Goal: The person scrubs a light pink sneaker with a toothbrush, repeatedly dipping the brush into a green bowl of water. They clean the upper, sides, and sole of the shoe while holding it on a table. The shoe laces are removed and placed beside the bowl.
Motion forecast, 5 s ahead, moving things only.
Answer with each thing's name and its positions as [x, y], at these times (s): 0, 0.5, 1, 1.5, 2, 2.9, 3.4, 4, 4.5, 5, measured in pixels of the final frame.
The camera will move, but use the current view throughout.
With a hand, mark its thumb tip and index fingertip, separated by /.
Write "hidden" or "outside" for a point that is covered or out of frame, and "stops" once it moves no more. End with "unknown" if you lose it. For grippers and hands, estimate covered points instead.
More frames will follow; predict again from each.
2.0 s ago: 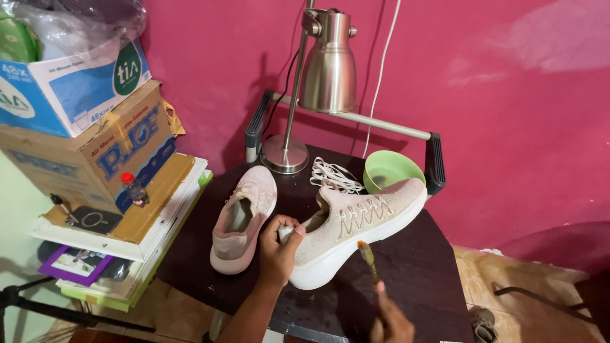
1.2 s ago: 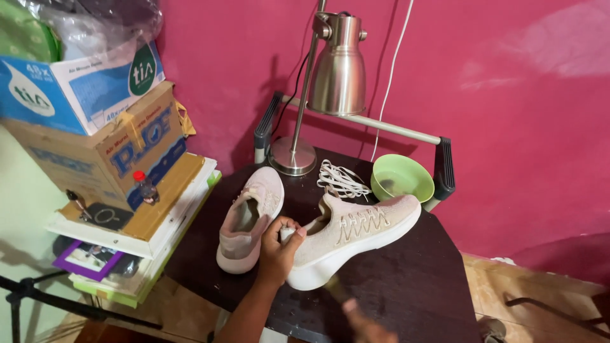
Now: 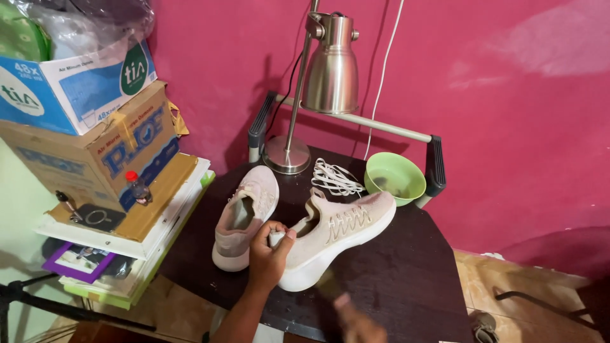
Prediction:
light pink sneaker: [334, 235] [335, 239] [352, 247] [353, 250] [358, 253] [334, 245] [321, 245] [297, 249] [297, 253] [299, 257]
yellow toothbrush: [331, 288] [373, 262] [336, 272] [332, 277] [336, 281] [320, 298] [350, 272] [375, 254] [384, 247] [396, 241]
left hand: [291, 232]/[285, 237] [288, 239]/[282, 241] [297, 251]/[290, 252] [295, 256]/[288, 257] [300, 257]/[292, 258] [281, 248]/[276, 250] [268, 248]/[262, 251] [243, 254]/[239, 256] [243, 260]/[239, 261] [242, 266]/[237, 268]
right hand: [349, 312]/[346, 295] [368, 298]/[376, 289] [345, 290]/[350, 262] [348, 293]/[348, 269] [352, 298]/[349, 273] [360, 307]/[360, 309] [389, 293]/[383, 293] [398, 285]/[395, 268] [394, 287]/[386, 290] [383, 271]/[402, 244]

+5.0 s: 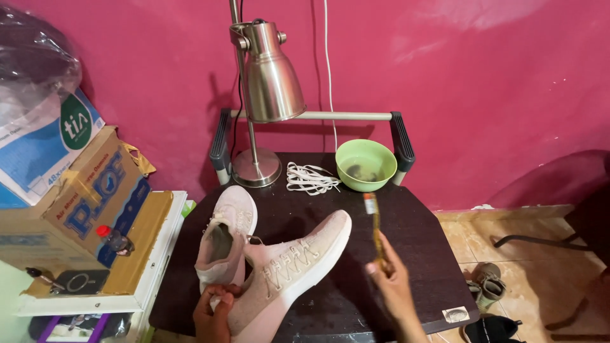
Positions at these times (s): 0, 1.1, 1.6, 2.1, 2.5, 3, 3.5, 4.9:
light pink sneaker: [288, 270] [312, 272] [339, 242] [356, 232] [340, 253] [342, 261] [291, 250] [275, 277]
yellow toothbrush: [376, 229] [400, 219] [414, 213] [411, 212] [417, 225] [428, 216] [369, 262] [385, 268]
left hand: [232, 296]/[228, 300] [244, 301]/[240, 301] unknown
right hand: [369, 263]/[383, 230] [363, 244]/[372, 229] [385, 236]/[391, 217] [391, 243]/[383, 216] [393, 240]/[385, 228] [395, 262]/[395, 220] [377, 281]/[369, 263] [402, 304]/[397, 279]

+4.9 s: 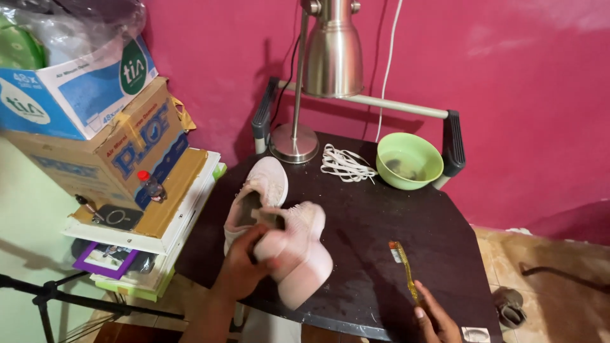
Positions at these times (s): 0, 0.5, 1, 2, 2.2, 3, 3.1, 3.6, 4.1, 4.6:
light pink sneaker: [296, 253] [340, 256] [358, 257] [386, 261] [399, 248] [408, 231] [406, 228] [391, 218] [388, 214] [369, 206]
yellow toothbrush: [406, 271] [399, 295] [420, 279] [483, 280] [490, 293] [434, 282] [428, 281] [380, 270] [359, 272] [381, 254]
left hand: [279, 261]/[274, 233] [338, 238]/[329, 243] [357, 229]/[342, 240] [405, 241]/[379, 201] [420, 222]/[396, 174] [423, 200]/[405, 162] [421, 202]/[404, 157] [403, 196]/[413, 171] [403, 196]/[412, 177] [376, 180]/[386, 163]
right hand: [417, 310]/[416, 285] [410, 310]/[416, 341] [437, 333]/[430, 311] [490, 334]/[491, 308] outside/[507, 341] unknown

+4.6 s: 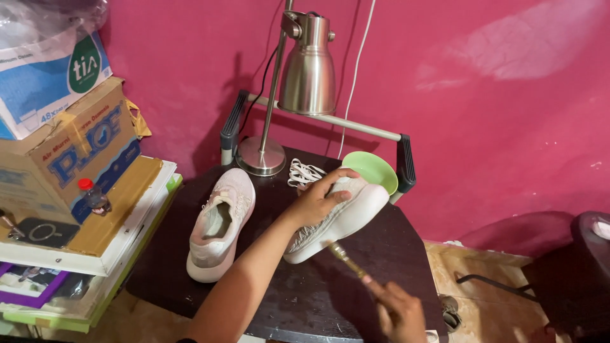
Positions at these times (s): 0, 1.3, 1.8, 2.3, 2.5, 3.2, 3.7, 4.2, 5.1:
light pink sneaker: [343, 217] [331, 227] [327, 227] [331, 227] [331, 227] [335, 227] [338, 225] [337, 224] [327, 224]
yellow toothbrush: [350, 263] [361, 221] [329, 246] [360, 233] [358, 239] [334, 281] [351, 270] [351, 265] [349, 279]
left hand: [350, 193]/[358, 177] [318, 193]/[327, 177] [316, 185]/[325, 174] [327, 179]/[336, 175] [327, 178]/[337, 174] [334, 179]/[343, 173] [333, 179]/[343, 174] [332, 178]/[342, 173] [315, 178]/[327, 168]
right hand: [384, 298]/[370, 277] [367, 262]/[359, 251] [369, 262]/[356, 247] [389, 263]/[372, 248] [395, 268]/[375, 250] [368, 279]/[354, 274] [375, 278]/[368, 273] [376, 276]/[370, 268] [383, 278]/[376, 274]

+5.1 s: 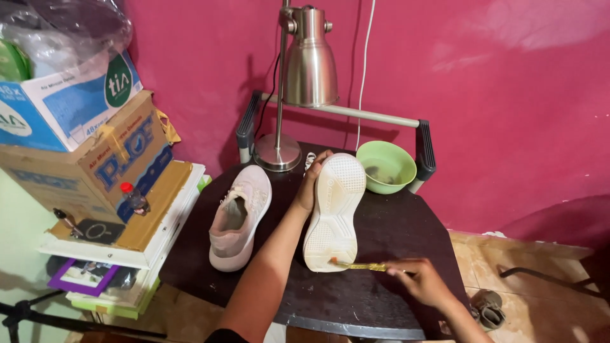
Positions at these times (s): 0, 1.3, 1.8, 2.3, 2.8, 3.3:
light pink sneaker: [334, 212] [353, 225] [354, 225] [356, 223] [363, 225] [370, 214]
yellow toothbrush: [361, 266] [402, 216] [411, 212] [436, 192] [436, 182] [442, 205]
left hand: [318, 166]/[332, 157] [352, 183]/[367, 172] [348, 187]/[363, 174] [359, 218]/[357, 175] [359, 220]/[364, 180] [374, 221]/[380, 193]
right hand: [395, 265]/[389, 261] [427, 242]/[422, 228] [433, 241]/[419, 234] [408, 224]/[422, 228] [393, 212]/[407, 207] [384, 227]/[402, 225]

